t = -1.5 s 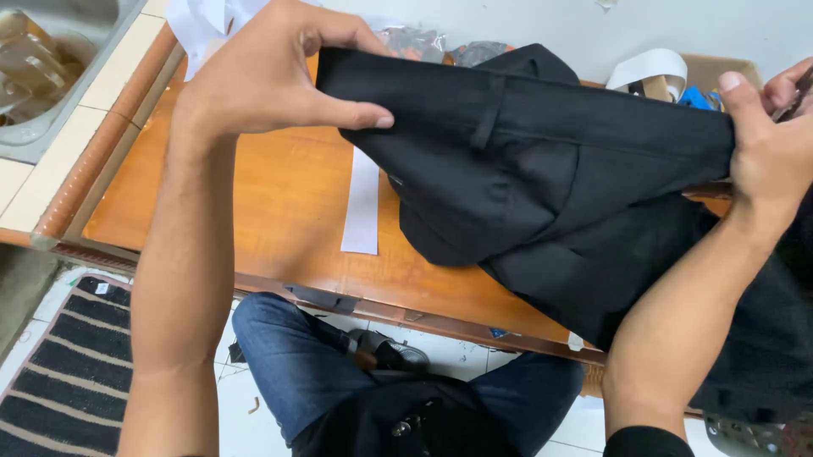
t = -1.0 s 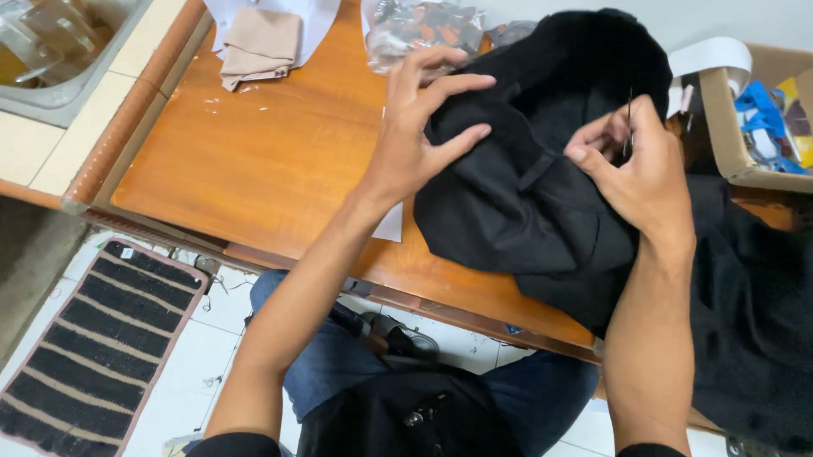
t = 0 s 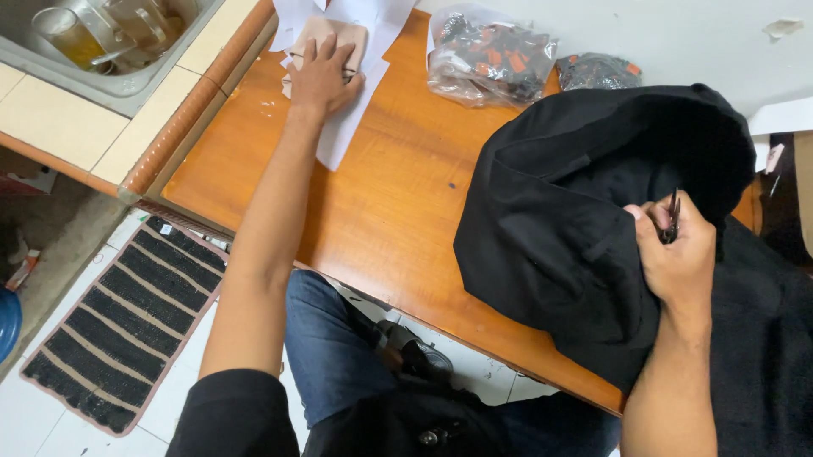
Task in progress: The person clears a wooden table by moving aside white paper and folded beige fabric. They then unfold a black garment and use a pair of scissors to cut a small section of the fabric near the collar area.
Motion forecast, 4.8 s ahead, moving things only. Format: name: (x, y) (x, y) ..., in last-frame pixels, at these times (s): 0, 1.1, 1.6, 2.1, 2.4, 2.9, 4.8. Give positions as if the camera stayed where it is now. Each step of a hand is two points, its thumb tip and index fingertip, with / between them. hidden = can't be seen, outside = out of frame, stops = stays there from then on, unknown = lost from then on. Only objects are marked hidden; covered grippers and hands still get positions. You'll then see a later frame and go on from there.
single white paper strip: (348, 117) (347, 168) (368, 80) hidden hidden hidden hidden
bunch of white paper strips: hidden hidden hidden (302, 45) (290, 42) (260, 35) (257, 41)
left hand: (359, 76)/(352, 48) (336, 206)/(331, 173) (358, 93)/(335, 53) (307, 41)/(284, 23) (271, 23)/(263, 19) (276, 45)/(263, 51) (330, 33)/(300, 27)

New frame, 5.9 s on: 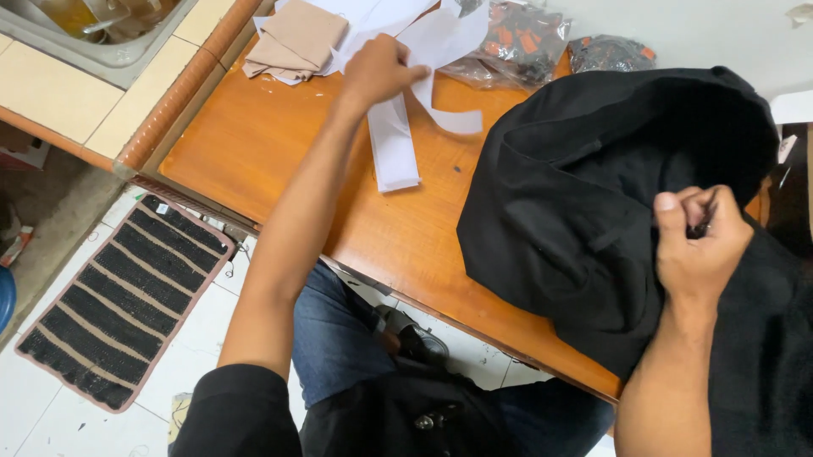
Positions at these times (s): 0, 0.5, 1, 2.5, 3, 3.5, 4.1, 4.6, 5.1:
small thread scissors: (703, 221) (419, 134) (458, 119) (459, 136) stops
bunch of white paper strips: (406, 83) (399, 84) (403, 93) (405, 109) (392, 121) (390, 136) (381, 150) (386, 147) (390, 125)
left hand: (424, 73)/(392, 75) (381, 76)/(375, 65) (390, 89)/(360, 75) (391, 127)/(375, 138) (392, 141)/(386, 166) (367, 147)/(353, 137) (364, 173)/(344, 138) (360, 160)/(352, 107) (349, 148)/(349, 105)
right hand: (669, 190)/(696, 229) (417, 148)/(432, 146) (456, 126)/(474, 103) (395, 121)/(409, 120) (396, 125)/(415, 122) (415, 123)/(424, 122) (398, 167)/(411, 138) (390, 126)/(415, 100) (392, 130)/(412, 97)

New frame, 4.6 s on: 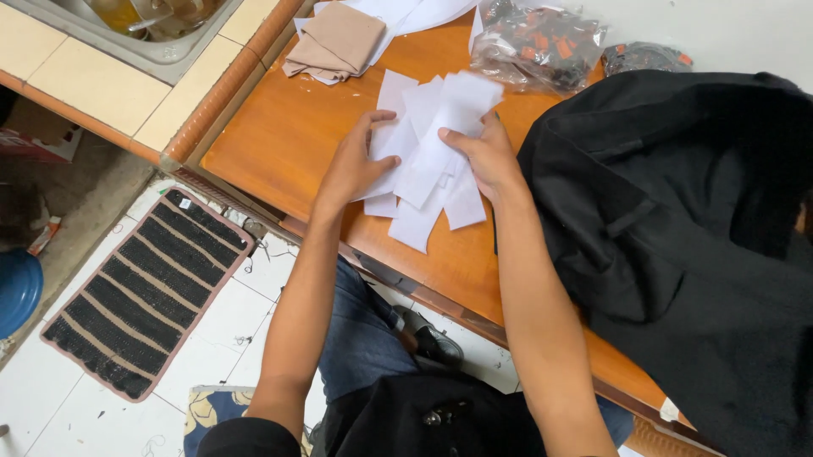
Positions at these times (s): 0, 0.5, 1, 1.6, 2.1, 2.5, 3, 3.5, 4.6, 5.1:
black trousers: (680, 232) (680, 232) (680, 232) (680, 232) (680, 232) (680, 232) (680, 232) (680, 232) (680, 232) (749, 297)
folded beige fabric: (335, 43) (335, 43) (335, 43) (335, 43) (339, 40) (344, 46) (372, 80) (272, 8) (396, 48) (425, 55)
bunch of white paper strips: (426, 150) (430, 128) (422, 147) (422, 133) (442, 110) (441, 104) (442, 81) (403, 48) (352, 73) (352, 73)
left hand: (400, 162)/(395, 110) (391, 150)/(392, 108) (420, 157)/(408, 113) (414, 117)/(382, 74) (365, 56)/(358, 47) (373, 42)/(355, 43) (373, 75)/(344, 25) outside (422, 85)/(420, 57) (642, 211)/(669, 164)
right hand: (432, 130)/(455, 104) (431, 133)/(451, 102) (426, 133)/(447, 90) (429, 142)/(420, 138) (440, 135)/(432, 121) (442, 129)/(435, 113) (443, 107)/(440, 96) (418, 51)/(452, 44) (483, 141)/(480, 121) (507, 152)/(512, 124)

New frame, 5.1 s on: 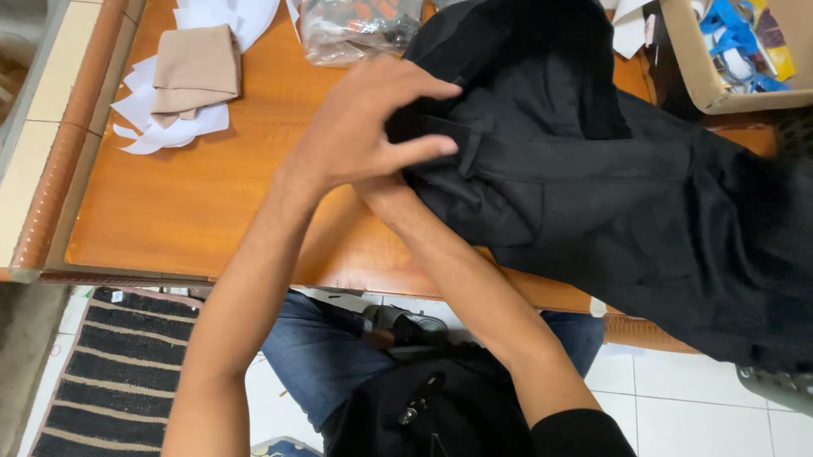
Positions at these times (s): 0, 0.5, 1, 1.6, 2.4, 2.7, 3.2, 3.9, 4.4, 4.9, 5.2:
black trousers: (597, 184) (611, 176) (589, 169) (598, 172) (597, 169) (590, 172) (590, 175) (590, 169) (587, 157) (592, 164) (586, 166)
small thread scissors: hidden (456, 245) (628, 82) (608, 93) (637, 125) (634, 129) (633, 127) (723, 76) (529, 128) (528, 155) (524, 158)
left hand: (452, 147)/(456, 93) (484, 111)/(447, 114) (474, 136)/(458, 112) (457, 122)/(466, 114) (464, 193)/(459, 158) (459, 188)/(474, 177) (454, 180)/(446, 188) (458, 206)/(456, 192) (462, 186)/(458, 197) (455, 191)/(442, 165) (454, 187)/(461, 162)
right hand: (374, 127)/(366, 100) (468, 240)/(430, 233) (569, 116)/(574, 93) (573, 128)/(545, 48) (592, 168)/(597, 139) (592, 169)/(586, 129) (593, 166)/(592, 133) (656, 74)/(700, 46) (492, 154)/(539, 146) (493, 192)/(523, 174) (493, 194)/(521, 178)

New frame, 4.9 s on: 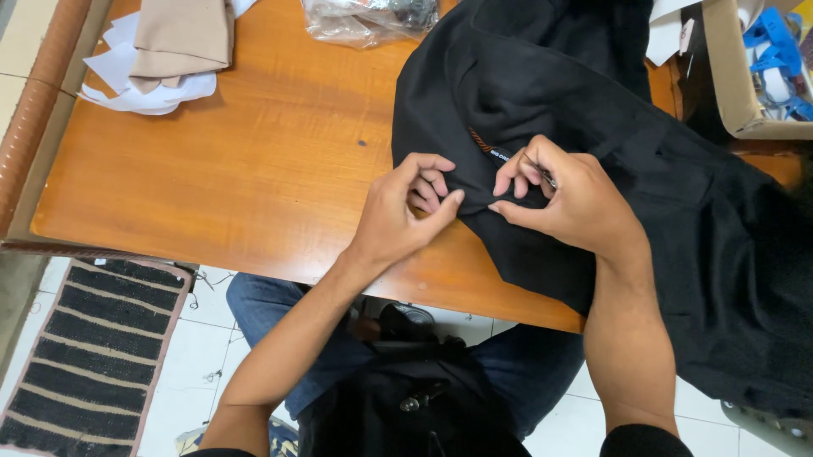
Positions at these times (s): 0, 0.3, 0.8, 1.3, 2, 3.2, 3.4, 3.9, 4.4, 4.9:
black trousers: (610, 184) (601, 187) (601, 186) (613, 196) (562, 199) (596, 227) (589, 213) (615, 199) (617, 205) (503, 276)
small thread scissors: (545, 175) (542, 177) (547, 173) (807, 156) (667, 147) (654, 140) (666, 187) outside outside (751, 162)
left hand: (458, 199)/(447, 170) (458, 195)/(469, 169) (445, 272)/(435, 281) (505, 117)/(491, 81) (279, 64)/(306, 24) (470, 156)/(448, 128) (470, 155)/(440, 119) (573, 70)/outside (506, 19)/(477, 34) (249, 204)/(254, 178)
right hand: (500, 206)/(535, 191) (499, 207)/(532, 196) (500, 205)/(538, 193) (747, 129)/(797, 148) (590, 162)/(661, 142) (541, 164)/(638, 156) (600, 240)/(653, 191) (684, 260)/(793, 247) outside (653, 187)/(732, 172)

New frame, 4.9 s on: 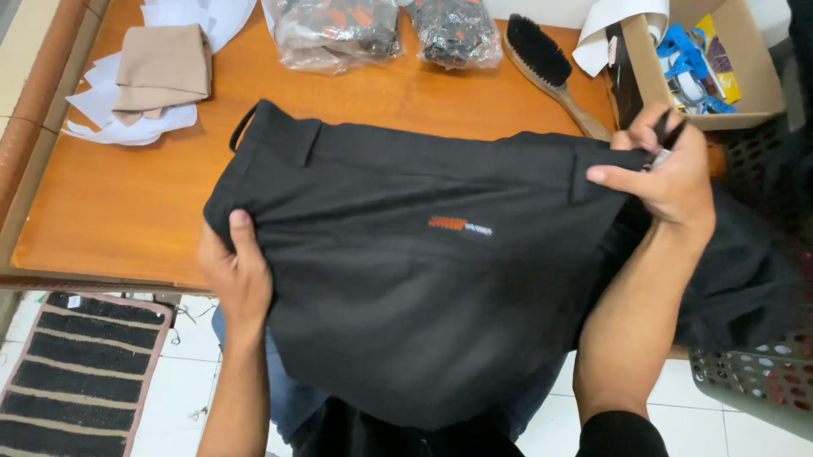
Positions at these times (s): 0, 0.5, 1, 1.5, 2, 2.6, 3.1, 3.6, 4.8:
black trousers: (470, 260) (489, 185) (512, 227) (510, 225) (474, 222) (467, 232) (463, 217) (474, 214) (483, 233)
small thread scissors: (663, 143) (752, 56) (682, 99) (621, 104) (541, 146) (543, 109) (562, 113) (606, 107) (584, 114)
left hand: (234, 213)/(237, 191) (224, 67)/(225, 31) (543, 173)/(561, 70) (468, 58)/(464, 49) outside/(348, 20) (495, 16)/(476, 40) (455, 35)/(400, 60) (424, 132)/(444, 82) (427, 164)/(388, 124)
right hand: (591, 173)/(650, 153) (706, 29)/(734, 56) (645, 86)/(668, 91) (583, 93)/(605, 109) (481, 181)/(535, 156) (478, 119)/(533, 115) (488, 118)/(546, 113) (537, 115)/(600, 106) (530, 149)/(579, 127)

